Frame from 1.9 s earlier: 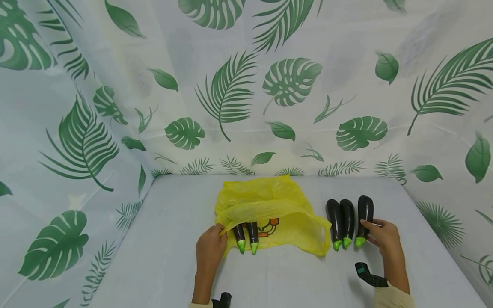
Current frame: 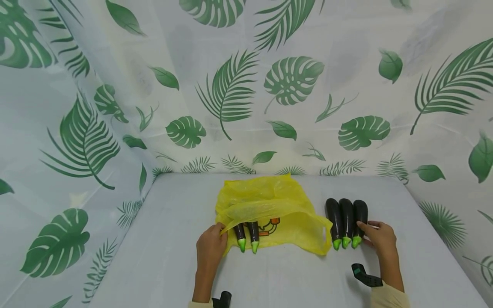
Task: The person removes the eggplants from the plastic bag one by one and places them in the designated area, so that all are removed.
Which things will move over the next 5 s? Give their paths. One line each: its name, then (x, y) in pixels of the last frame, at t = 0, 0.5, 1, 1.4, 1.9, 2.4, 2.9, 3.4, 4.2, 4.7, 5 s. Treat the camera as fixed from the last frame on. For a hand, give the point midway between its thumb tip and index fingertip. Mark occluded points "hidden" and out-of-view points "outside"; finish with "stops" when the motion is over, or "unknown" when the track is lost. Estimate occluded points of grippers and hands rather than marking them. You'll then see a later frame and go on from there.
right hand: (372, 222) (374, 222) (374, 212) (339, 209) (286, 238) (275, 229) (268, 225) (263, 224) (261, 229) (261, 222) (265, 223)

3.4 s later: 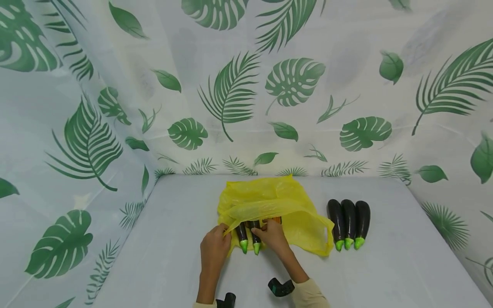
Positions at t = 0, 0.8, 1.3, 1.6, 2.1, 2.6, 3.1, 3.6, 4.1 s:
dark purple eggplant: (256, 232) (256, 234) (257, 233) (259, 235) (262, 237) (263, 245) (261, 252) (275, 239) (291, 227)
right hand: (265, 225) (262, 230) (263, 223) (267, 225) (270, 232) (271, 243) (273, 252) (286, 240) (301, 227)

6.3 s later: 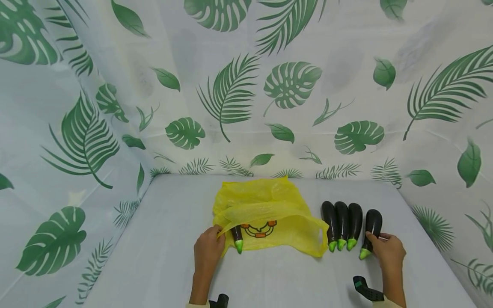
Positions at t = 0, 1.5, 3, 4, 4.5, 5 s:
right hand: (383, 234) (378, 229) (384, 218) (276, 236) (267, 233) (257, 229)

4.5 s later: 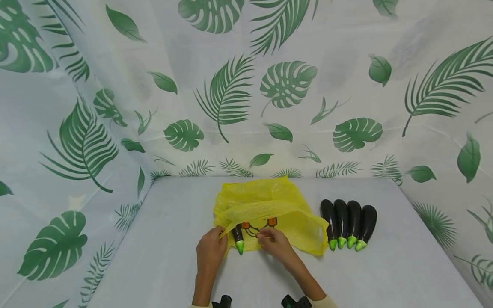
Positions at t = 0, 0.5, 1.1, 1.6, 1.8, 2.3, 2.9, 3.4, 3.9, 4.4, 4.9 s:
dark purple eggplant: (238, 234) (238, 234) (237, 233) (237, 232) (237, 233) (237, 233) (244, 235) (251, 240) (252, 251) (262, 249) (299, 222)
right hand: (267, 233) (257, 229) (245, 234) (242, 235) (242, 236) (243, 235) (253, 233) (263, 243) (268, 259) (279, 256) (313, 232)

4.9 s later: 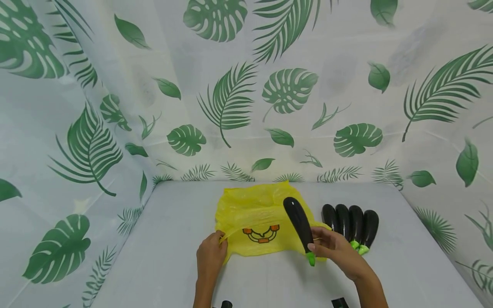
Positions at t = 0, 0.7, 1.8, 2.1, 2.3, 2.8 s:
dark purple eggplant: (301, 226) (367, 218) (384, 236) stops
right hand: (315, 235) (372, 228) (391, 245) (390, 243) (389, 243) (394, 243)

